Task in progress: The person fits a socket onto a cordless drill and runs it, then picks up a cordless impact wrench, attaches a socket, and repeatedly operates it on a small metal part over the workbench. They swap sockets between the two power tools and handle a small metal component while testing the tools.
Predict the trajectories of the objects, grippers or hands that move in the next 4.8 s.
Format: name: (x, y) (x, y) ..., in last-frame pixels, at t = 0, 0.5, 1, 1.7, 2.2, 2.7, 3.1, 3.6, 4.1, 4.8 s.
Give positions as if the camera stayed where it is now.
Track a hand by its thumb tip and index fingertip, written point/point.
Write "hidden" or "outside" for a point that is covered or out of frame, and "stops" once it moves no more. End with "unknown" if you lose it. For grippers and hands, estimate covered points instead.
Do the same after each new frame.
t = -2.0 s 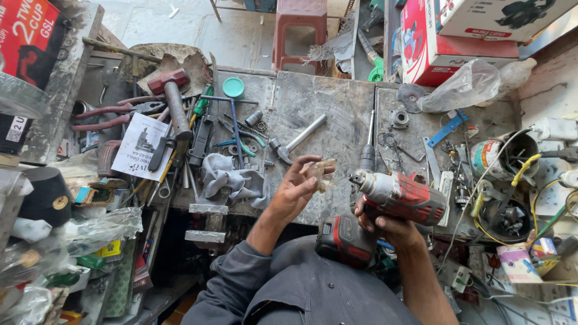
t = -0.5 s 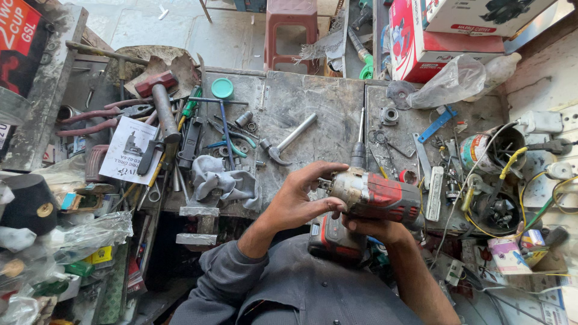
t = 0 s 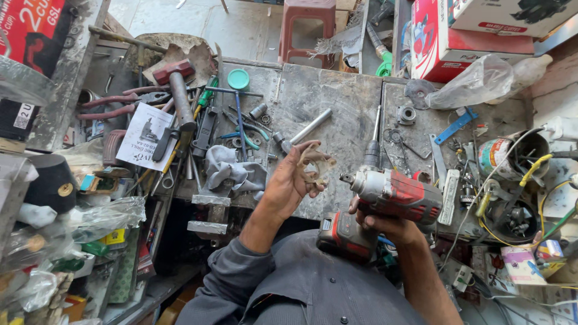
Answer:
red and grey cordless impact wrench: (395, 199) (383, 192) (384, 193) (390, 183) (379, 183) (382, 189) (381, 192) (384, 192) (389, 192) (389, 194)
stained translucent nose cover: (314, 167) (357, 177) (364, 181) (374, 173) (358, 172) (362, 179) (361, 182) (364, 183) stops
left hand: (291, 148)/(318, 143) (352, 166)/(361, 159) (356, 201)/(365, 164) (372, 195)/(374, 153) (346, 166)/(352, 149) (348, 186)/(347, 165) (345, 189)/(345, 167) (348, 190)/(348, 166) (354, 193)/(353, 169) (345, 184)/(346, 171)
right hand: (367, 222)/(358, 206) (361, 218)/(352, 197) (359, 218)/(352, 201) (359, 202)/(357, 191) (353, 204)/(346, 188) (355, 214)/(349, 196) (355, 216)/(348, 197) (358, 216)/(351, 197) (362, 218)/(357, 203) (362, 219)/(356, 205)

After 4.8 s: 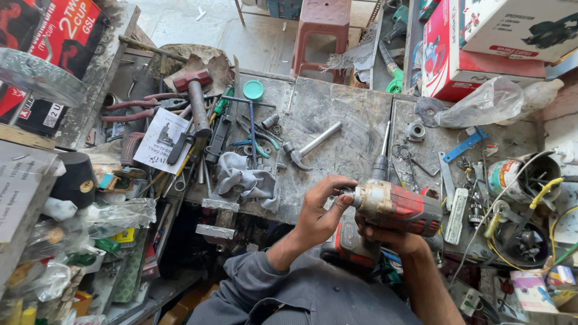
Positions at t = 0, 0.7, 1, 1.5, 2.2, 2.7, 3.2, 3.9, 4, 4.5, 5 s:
grey cloth rag: (247, 180) (247, 180) (247, 180) (247, 180) (247, 180) (246, 179) (264, 169) (358, 186) (358, 186) (361, 186) (315, 195)
left hand: (352, 197)/(354, 184) (350, 191)/(351, 186) (350, 189)/(351, 183) (346, 192)/(347, 185) (287, 182)/(286, 175) (261, 191)/(243, 159) (253, 183)/(248, 177) (353, 185)/(338, 191) (352, 187)/(336, 191) (351, 187)/(336, 192) (300, 174)/(293, 187)
right hand: (368, 233)/(362, 218) (367, 225)/(363, 209) (368, 222)/(362, 207) (364, 226)/(360, 212) (361, 233)/(355, 218) (369, 230)/(365, 216) (369, 229)/(366, 218) (358, 233)/(356, 224) (359, 233)/(357, 224) (359, 235)/(353, 222) (368, 225)/(369, 205)

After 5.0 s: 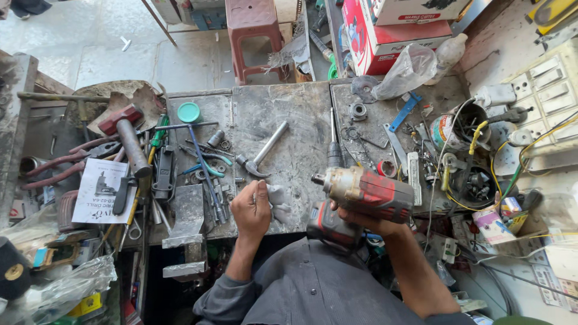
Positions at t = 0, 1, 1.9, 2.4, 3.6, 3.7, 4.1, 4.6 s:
red and grey cordless impact wrench: (366, 194) (375, 180) (266, 216) (262, 216) (287, 239) stops
stained translucent nose cover: (345, 184) (364, 156) (275, 200) (276, 200) (302, 229) stops
grey cloth rag: (276, 201) (247, 192) stops
left hand: (263, 181)/(261, 196) (320, 216)/(306, 176) (285, 225)/(290, 203) (291, 220)/(282, 197) (302, 242)/(302, 220) (302, 236)/(302, 217) (301, 241)/(299, 217) (300, 234)/(306, 221)
right hand: (340, 212)/(335, 193) (343, 189)/(344, 175) (319, 204)/(311, 170) (312, 225)/(309, 193) (329, 234)/(318, 194) (330, 228)/(318, 194) (321, 207)/(315, 193) (320, 206)/(315, 193)

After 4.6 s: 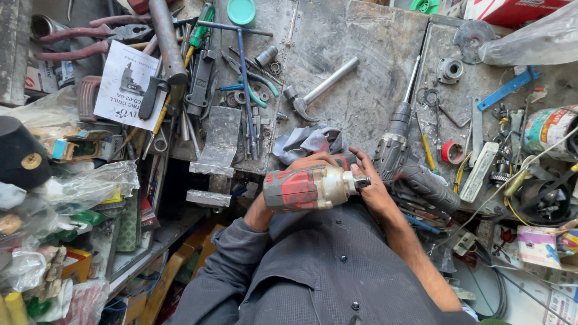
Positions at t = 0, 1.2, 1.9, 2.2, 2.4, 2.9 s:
left hand: (327, 189)/(337, 177) (331, 163)/(331, 155) (332, 164)/(332, 156) (331, 162)/(331, 156) (329, 161)/(330, 156) (328, 184)/(341, 159)
right hand: (351, 163)/(348, 145) (350, 161)/(344, 144) (349, 159)/(344, 143) (347, 160)/(344, 143) (347, 162)/(346, 143) (410, 125)/(319, 125)

